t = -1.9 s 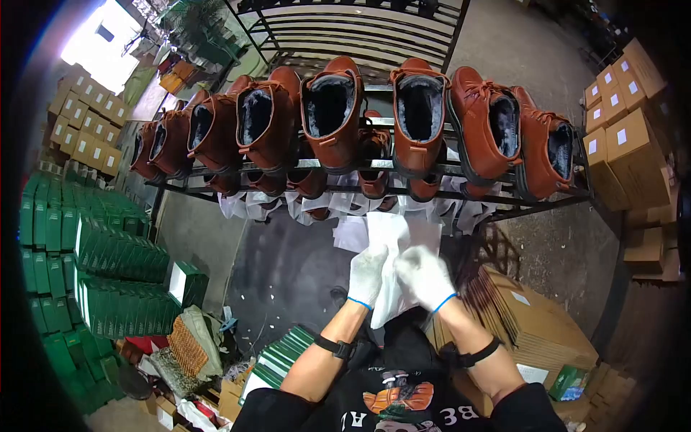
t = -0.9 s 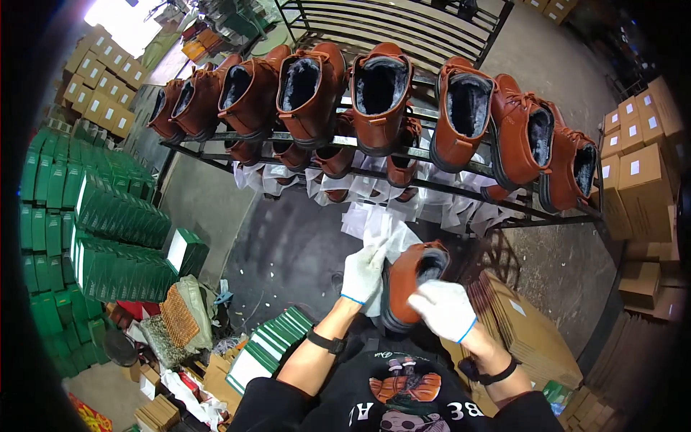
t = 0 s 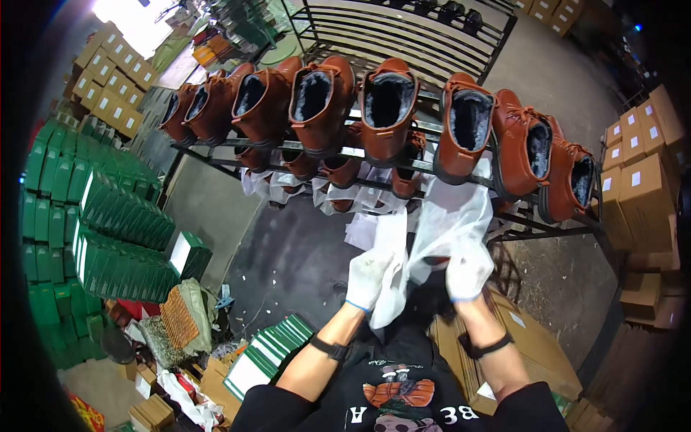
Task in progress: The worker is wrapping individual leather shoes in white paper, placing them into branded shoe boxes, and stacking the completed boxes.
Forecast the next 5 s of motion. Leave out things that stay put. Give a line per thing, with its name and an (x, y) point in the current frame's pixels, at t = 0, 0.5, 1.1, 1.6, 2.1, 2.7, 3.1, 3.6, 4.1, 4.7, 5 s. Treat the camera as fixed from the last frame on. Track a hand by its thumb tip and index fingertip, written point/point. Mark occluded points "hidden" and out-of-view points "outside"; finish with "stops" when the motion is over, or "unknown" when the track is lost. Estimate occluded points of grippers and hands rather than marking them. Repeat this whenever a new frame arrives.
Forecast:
brown leather shoe: (407, 171) (407, 171) (394, 287) (374, 299) (412, 212) hidden hidden hidden hidden hidden hidden
brown leather shoe: (342, 170) (342, 170) (342, 170) (342, 170) (342, 170) (336, 173) (346, 246) (329, 285) (332, 294) (372, 187) hidden
bunch of white wrapping bags: (390, 270) (374, 264) (352, 274) (358, 263) (351, 263) (339, 263) (328, 271) (320, 254) (317, 278) (315, 262) (320, 263)
white wrapping bag: (451, 216) (451, 202) (451, 202) (451, 202) hidden hidden hidden hidden hidden hidden hidden
white wrapping bag: hidden hidden hidden (364, 248) (412, 204) hidden hidden hidden hidden hidden hidden
white wrapping bag: hidden hidden hidden hidden hidden hidden hidden (322, 237) (333, 242) (377, 180) hidden
left hand: (390, 254)/(395, 255) (343, 257)/(348, 256) (342, 262)/(345, 262) (362, 261)/(363, 256) (332, 249)/(340, 250) (310, 258)/(316, 255) (308, 264)/(312, 261) (320, 252)/(322, 249) (322, 267)/(327, 264) (298, 250)/(307, 245) (291, 256)/(298, 250)
right hand: (457, 246)/(458, 240) (420, 250)/(427, 243) (438, 277)/(428, 278) (375, 296)/(386, 293) (422, 216)/(427, 208) (341, 191)/(351, 167) (381, 241)/(383, 246) (345, 316)/(358, 308) (343, 302)/(352, 295) (373, 213)/(374, 205) (334, 245)/(340, 244)

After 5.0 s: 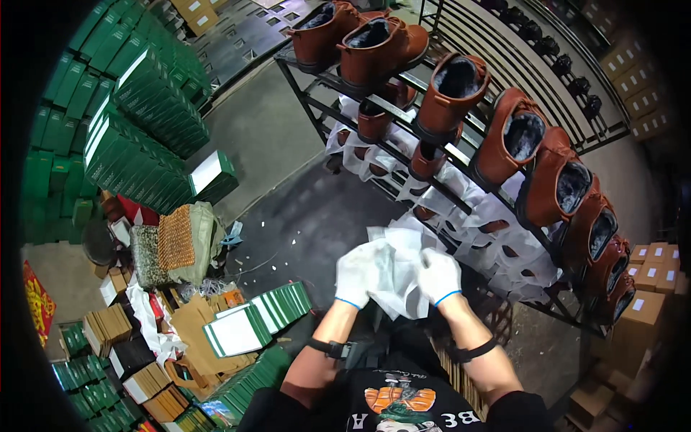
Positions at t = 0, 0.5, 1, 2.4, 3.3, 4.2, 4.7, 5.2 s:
brown leather shoe: (428, 159) (418, 191) (381, 283) hidden hidden hidden hidden hidden
bunch of white wrapping bags: (399, 270) (376, 253) (362, 234) hidden hidden hidden hidden hidden
bunch of white wrapping bags: (427, 243) (427, 243) (427, 243) (427, 243) (413, 245) (396, 268) (336, 261) (326, 272)
left hand: (372, 250)/(380, 246) (351, 244)/(354, 241) (366, 248)/(369, 243) (368, 284)/(368, 282) (393, 245)/(391, 246) (343, 273)/(345, 269) (303, 291)/(306, 281) (291, 304)/(303, 288)
right hand: (422, 259)/(426, 259) (430, 204)/(436, 206) (389, 315)/(399, 309) (427, 268)/(435, 259) (426, 250)/(425, 252) (418, 264)/(400, 257) (380, 280)/(353, 267) (377, 301)/(361, 275)

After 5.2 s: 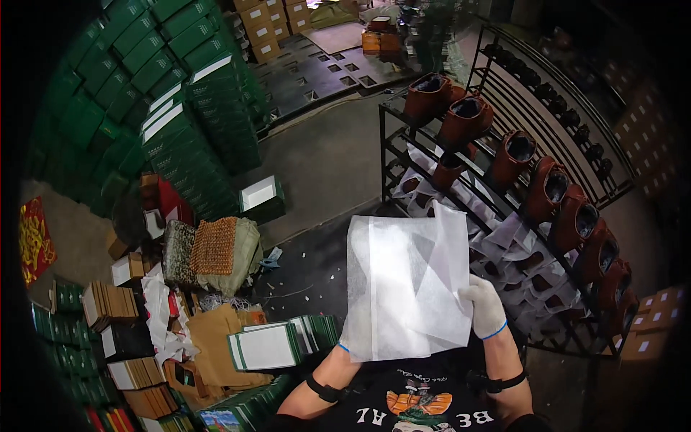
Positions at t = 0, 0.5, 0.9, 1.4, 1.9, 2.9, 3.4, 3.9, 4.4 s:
brown leather shoe: (448, 171) (448, 171) (448, 171) (448, 171) (448, 166) (429, 222) (438, 233) (492, 215) hidden
bunch of white wrapping bags: (408, 283) (421, 271) (417, 285) (420, 262) (402, 239) (408, 228) (403, 246) (417, 245) (394, 254)
white wrapping bag: hidden hidden hidden hidden hidden (422, 190) (455, 203) (484, 211) (481, 198)
left hand: (382, 303)/(393, 291) (399, 291)/(408, 278) (409, 265)/(416, 267) (416, 237)/(414, 247) (383, 229)/(379, 234) (406, 224)/(400, 228) (411, 230)/(405, 234) (408, 225)/(409, 225) (401, 230)/(403, 234)
right hand: (464, 294)/(448, 279) (409, 293)/(420, 279) (421, 281)/(432, 268) (433, 246)/(435, 250) (441, 180)/(449, 180) (424, 252)/(432, 257) (444, 238)/(442, 247) (480, 229)/(483, 229) (421, 213)/(416, 197)

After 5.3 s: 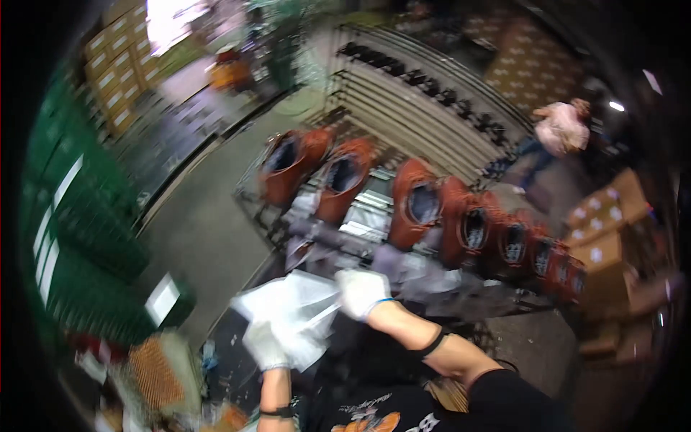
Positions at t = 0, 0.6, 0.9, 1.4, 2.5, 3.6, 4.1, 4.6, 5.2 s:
brown leather shoe: (292, 162) (287, 223) (321, 340) (315, 346) (279, 203) (297, 184) stops
brown leather shoe: (344, 178) (344, 178) (344, 178) (344, 178) (344, 178) (349, 325) (360, 327) (340, 330) (346, 214)
bunch of white wrapping bags: (294, 313) (289, 321) (275, 324) (284, 318) (255, 300) (274, 310) (313, 300) (328, 310) (301, 289)
white wrapping bag: hidden hidden hidden hidden (278, 158) (298, 156) stops
white wrapping bag: hidden hidden hidden hidden hidden hidden hidden (339, 286) (349, 189)
left hand: (269, 320)/(276, 321) (267, 326)/(271, 323) (266, 326)/(272, 327) (287, 317)/(288, 318) (243, 296)/(251, 296) (291, 311)/(292, 311) (313, 300)/(314, 297) (324, 308)/(324, 302) (283, 265)/(294, 264)
right hand: (344, 287)/(345, 285) (300, 243)/(312, 236) (353, 331)/(349, 332) (324, 359)/(333, 350) (269, 230)/(277, 221) (392, 308)/(381, 316) (361, 360)/(370, 354) (339, 338)/(347, 336) (351, 233)/(352, 224)

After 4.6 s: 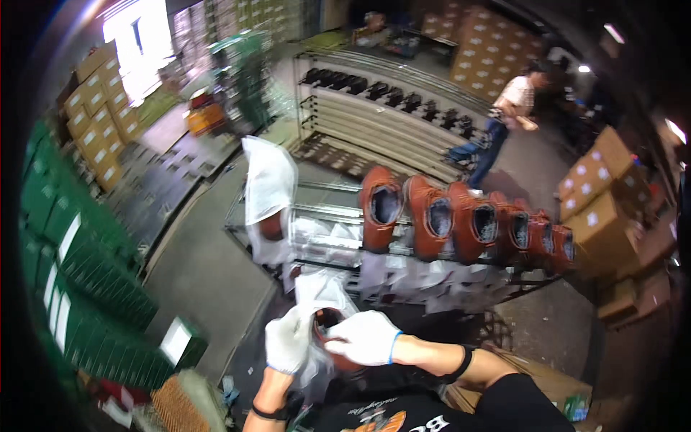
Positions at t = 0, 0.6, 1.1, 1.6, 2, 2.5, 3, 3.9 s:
brown leather shoe: (333, 333) (320, 228) (313, 211) stops
brown leather shoe: (380, 207) (380, 207) (380, 207) (403, 263) (389, 341) (385, 341) (390, 265) (371, 221)
bunch of white wrapping bags: (315, 313) (291, 300) (321, 321) (344, 329) (344, 314) (360, 308) (318, 305) (371, 333)
white wrapping bag: (326, 294) (321, 205) (310, 192) stops
white wrapping bag: hidden hidden hidden hidden hidden (362, 317) (382, 241) (363, 198)
left hand: (311, 311)/(312, 307) (272, 281)/(282, 279) (286, 316)/(292, 313) (319, 324)/(318, 321) (341, 321)/(341, 316) (353, 313)/(351, 310) (297, 305)/(308, 307) (328, 309)/(349, 305)
right hand: (329, 338)/(339, 336) (324, 241)/(324, 234) (366, 302)/(372, 293) (436, 252)/(431, 261) (399, 362)/(410, 355) (379, 333)/(378, 329) (401, 295)/(395, 295) (372, 321)/(373, 322)

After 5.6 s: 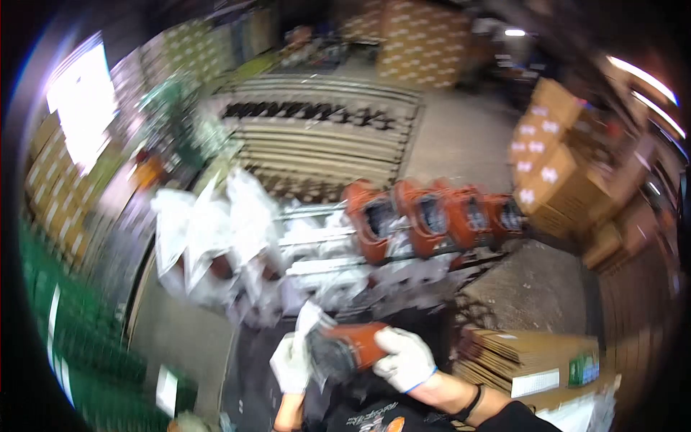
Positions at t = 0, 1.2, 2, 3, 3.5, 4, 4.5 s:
brown leather shoe: (348, 349) (350, 353) (345, 367) (314, 245) hidden hidden hidden
bunch of white wrapping bags: (310, 333) (314, 332) (326, 329) hidden hidden hidden hidden
left hand: (298, 337)/(300, 339) (297, 330)/(296, 327) (326, 333)/(326, 325) (316, 329)/(318, 325) (445, 312)/(442, 311) (542, 380)/(543, 379) (595, 408)/(589, 407)
right hand: (382, 336)/(378, 343) (345, 359)/(349, 357) (346, 371)/(354, 369) (332, 289)/(330, 274) (532, 340)/(538, 338) (560, 430)/outside outside

